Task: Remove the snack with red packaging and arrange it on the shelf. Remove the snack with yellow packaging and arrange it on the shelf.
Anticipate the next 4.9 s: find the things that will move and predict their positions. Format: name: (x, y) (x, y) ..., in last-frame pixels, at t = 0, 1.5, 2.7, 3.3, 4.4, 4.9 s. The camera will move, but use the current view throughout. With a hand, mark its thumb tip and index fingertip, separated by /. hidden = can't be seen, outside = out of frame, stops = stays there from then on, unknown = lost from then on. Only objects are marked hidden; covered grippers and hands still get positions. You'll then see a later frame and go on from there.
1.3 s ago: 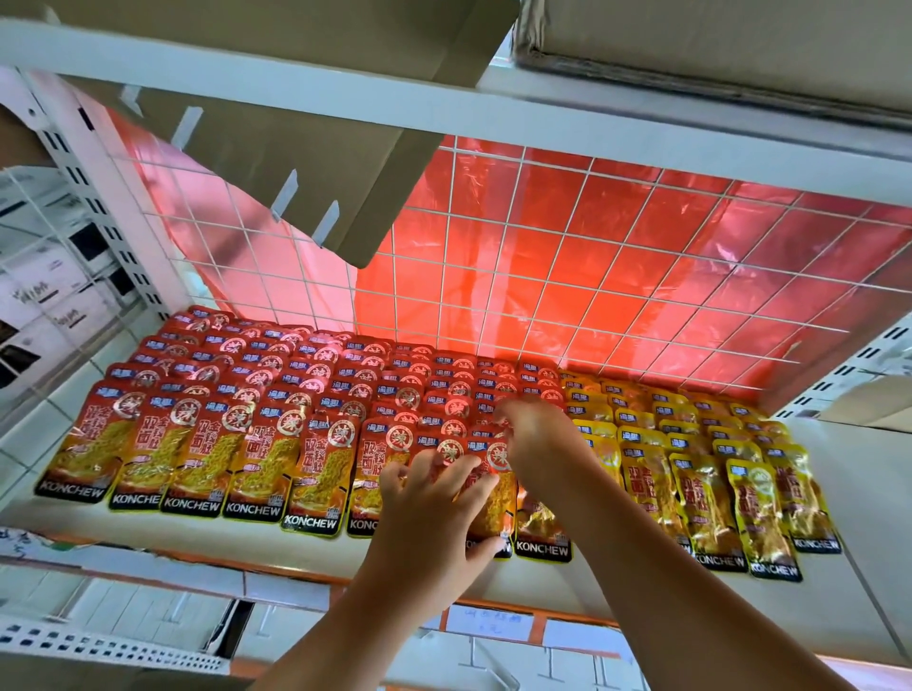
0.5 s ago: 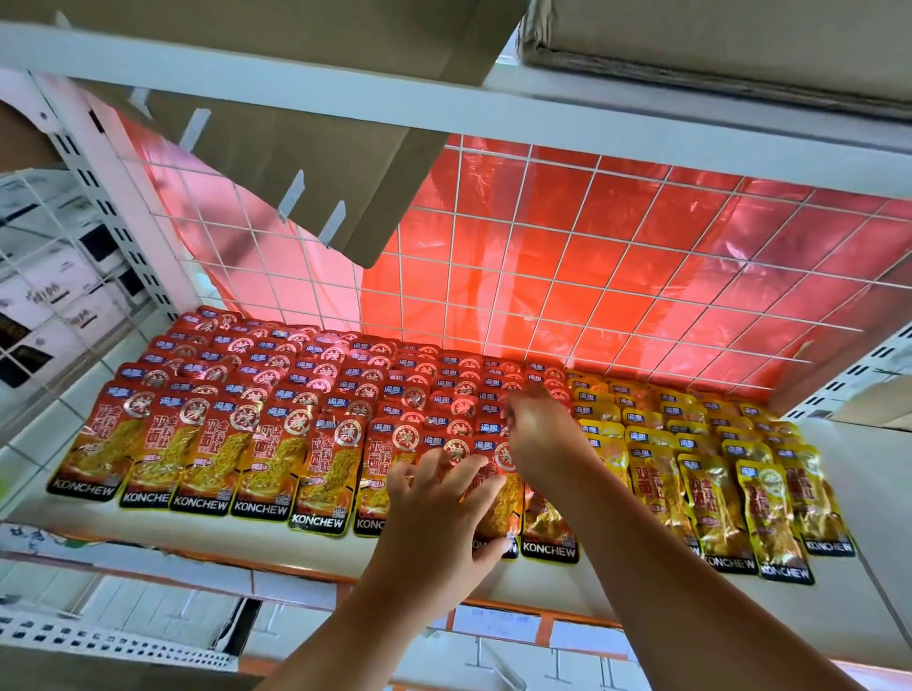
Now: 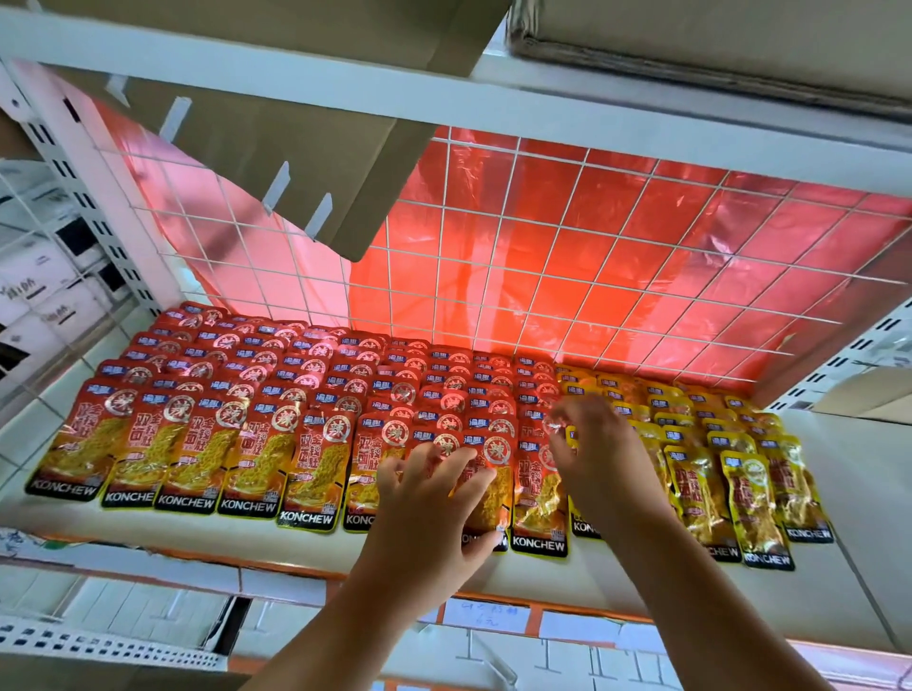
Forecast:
right hand: (551, 434)/(551, 412) (532, 536)/(540, 492) unknown

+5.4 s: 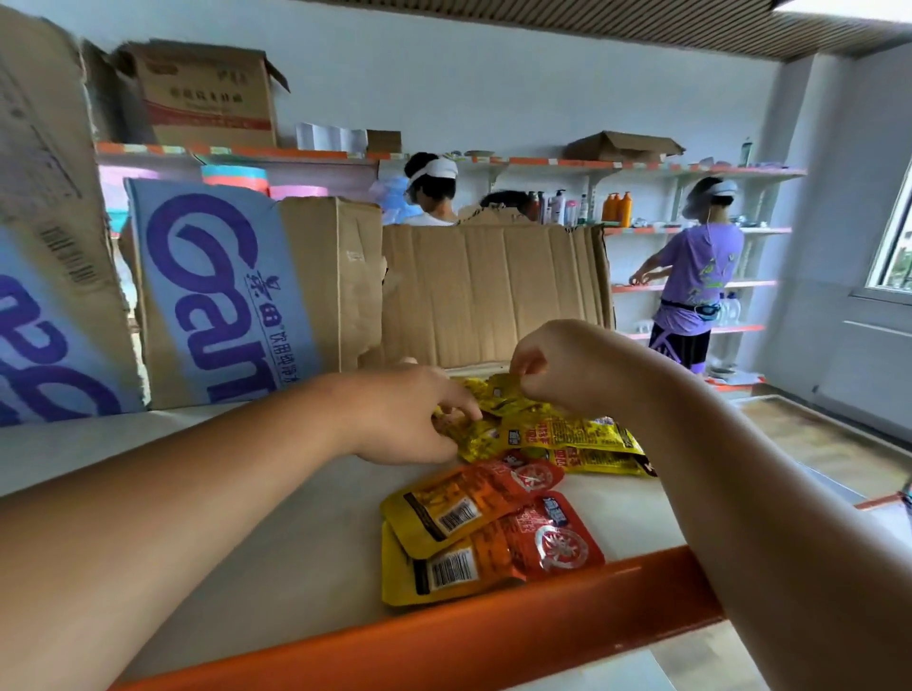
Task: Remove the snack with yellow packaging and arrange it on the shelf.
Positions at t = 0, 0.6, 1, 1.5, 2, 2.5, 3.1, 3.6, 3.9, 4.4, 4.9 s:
yellow snack packet: (482, 436) (460, 446) (459, 445) (437, 374) (353, 451) (357, 455) (384, 323) outside hidden hidden hidden
yellow snack packet: (513, 392) (526, 363) (528, 361) (535, 345) (548, 425) (577, 433) (489, 299) outside hidden hidden hidden
left hand: (463, 457)/(491, 417) (429, 460)/(461, 424) (420, 423)/(434, 436) (406, 321)/(418, 323) (426, 406)/(429, 403) (395, 462)/(391, 426) (368, 363)/(394, 310) outside unknown
right hand: (521, 377)/(506, 379) (516, 323)/(502, 327) (518, 321)/(507, 330) (533, 298)/(523, 309) (501, 393)/(518, 382) (509, 424)/(516, 393) (476, 339)/(492, 305) outside unknown

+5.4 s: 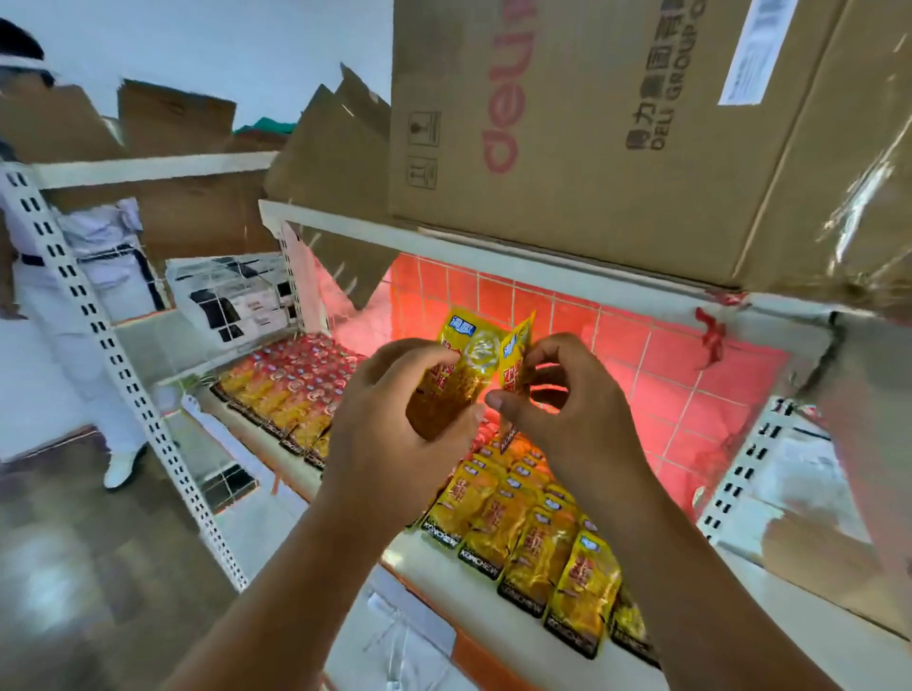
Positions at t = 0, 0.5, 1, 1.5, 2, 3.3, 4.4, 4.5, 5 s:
yellow snack packet: (457, 372) (489, 505) (485, 522) (469, 514) (469, 509) hidden hidden hidden hidden
yellow snack packet: (510, 370) (599, 534) (644, 603) (643, 599) (641, 590) hidden hidden hidden hidden
left hand: (473, 405)/(453, 360) (488, 518)/(489, 487) (485, 535)/(488, 505) (477, 531)/(473, 496) (478, 530)/(469, 491) (493, 473)/(501, 444) unknown
right hand: (485, 399)/(523, 377) (574, 526)/(613, 535) (617, 587)/(656, 611) (613, 582)/(658, 607) (629, 581)/(661, 598) (542, 485)/(571, 473) unknown

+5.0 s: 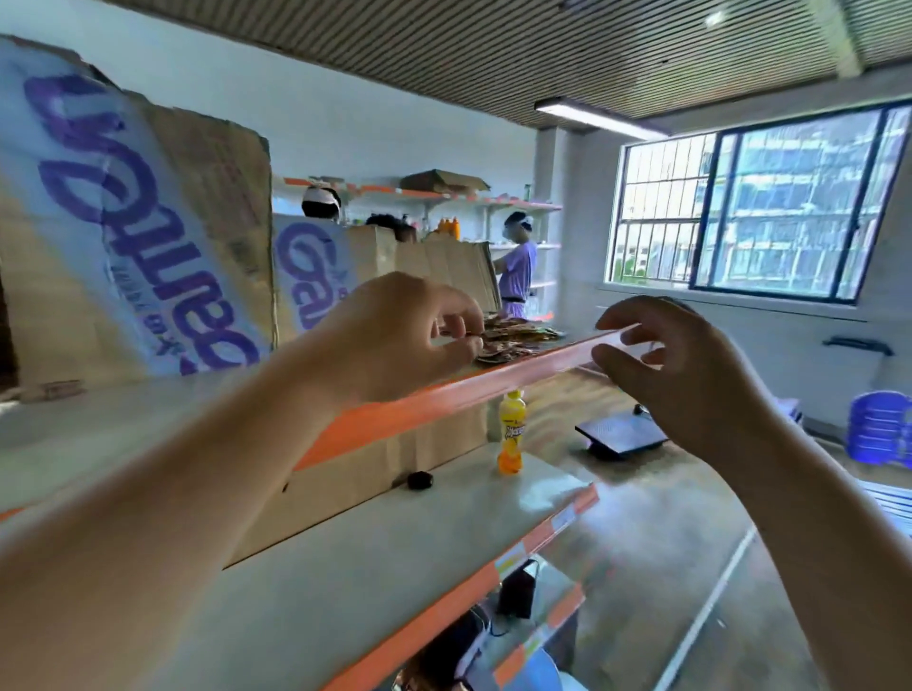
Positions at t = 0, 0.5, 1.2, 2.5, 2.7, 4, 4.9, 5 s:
yellow snack packet: hidden hidden (469, 322) (420, 345) (429, 344) (452, 283) outside outside
yellow snack packet: hidden hidden (515, 329) (485, 330) (483, 334) (485, 279) (78, 322) outside
left hand: (480, 339)/(481, 333) (473, 297)/(472, 298) (467, 309)/(468, 320) (417, 336)/(408, 341) (447, 345)/(422, 336) (460, 299)/(452, 282) outside outside
right hand: (590, 352)/(595, 333) (523, 300)/(527, 291) (520, 324)/(515, 314) (477, 319)/(462, 315) (490, 344)/(465, 327) (488, 296)/(484, 274) (80, 384)/(86, 306) outside

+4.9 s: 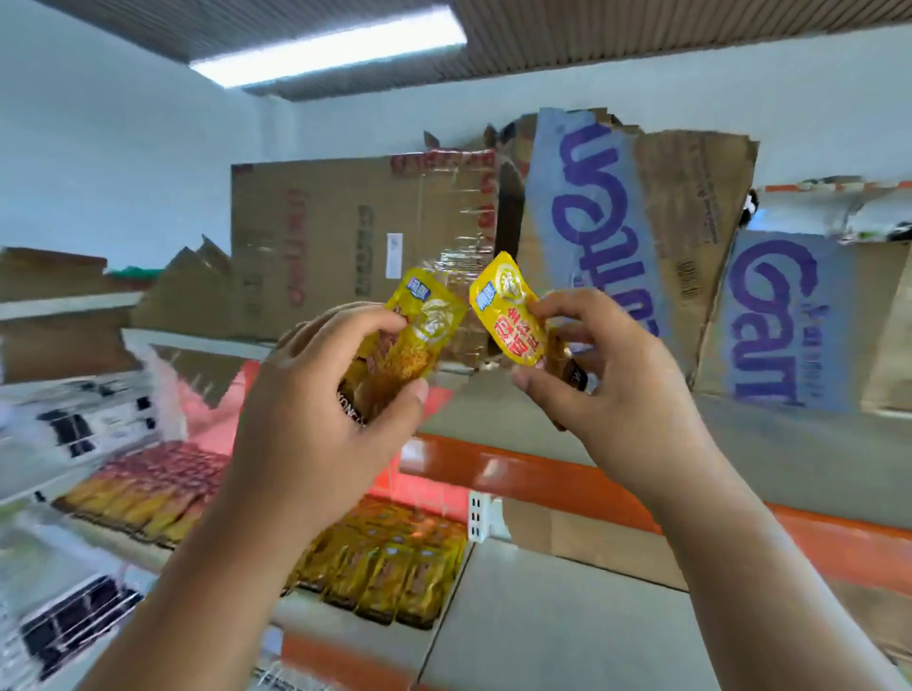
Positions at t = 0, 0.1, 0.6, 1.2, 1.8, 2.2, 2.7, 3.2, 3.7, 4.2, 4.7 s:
yellow snack packet: (402, 345) (320, 347) (144, 393) (213, 453) (298, 529) (314, 543) (312, 542) (309, 541) stops
yellow snack packet: (522, 328) (440, 329) (233, 385) (268, 437) (332, 542) (338, 561) (338, 566) (336, 569) (334, 565) stops
left hand: (418, 385)/(407, 326) (339, 383)/(328, 328) (168, 421)/(152, 381) (235, 467)/(223, 440) (307, 560)/(313, 532) (326, 565)/(333, 546) (322, 567)/(333, 548) (311, 578)/(325, 558) (308, 579)/(323, 565) (309, 579)/(324, 563) (311, 590)/(324, 571)
right hand: (508, 377)/(529, 316) (428, 375)/(450, 320) (215, 421)/(240, 381) (256, 445)/(279, 432) (318, 552)/(349, 541) (324, 570)/(356, 564) (325, 576)/(357, 566) (327, 581)/(359, 566) (327, 576)/(360, 556) (325, 583)/(357, 566) (353, 521)/(348, 516)

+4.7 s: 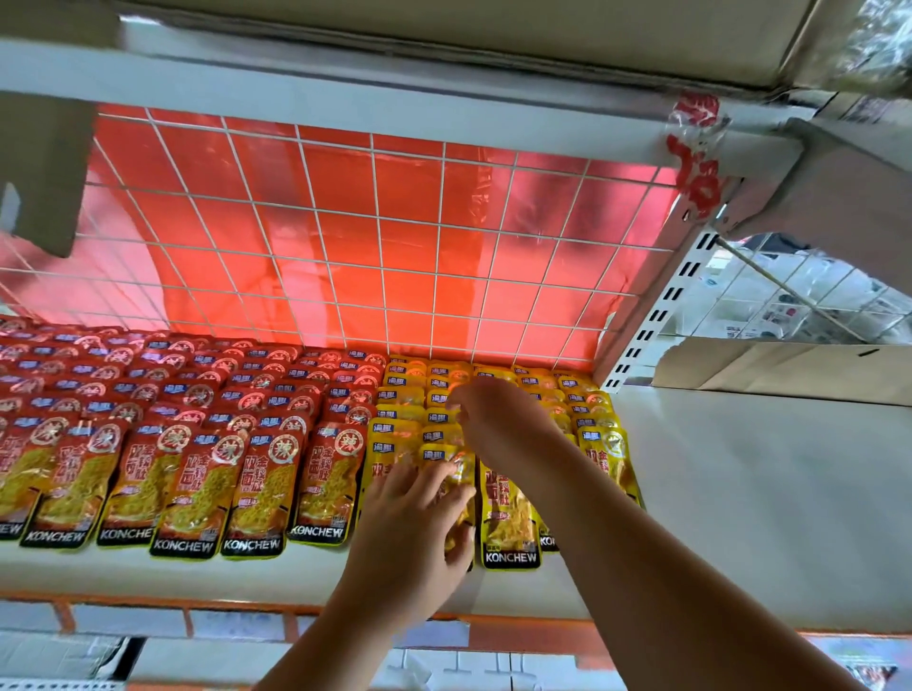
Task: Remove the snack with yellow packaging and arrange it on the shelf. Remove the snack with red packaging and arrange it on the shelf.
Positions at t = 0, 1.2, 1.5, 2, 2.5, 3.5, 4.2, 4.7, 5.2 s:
left hand: (465, 531)/(462, 494) (463, 534)/(467, 496) (463, 534)/(468, 495) (463, 544)/(468, 504) (478, 503)/(474, 454) unknown
right hand: (472, 412)/(449, 401) (501, 542)/(495, 485) (501, 544)/(494, 480) (499, 525)/(492, 469) (495, 494)/(499, 443) unknown

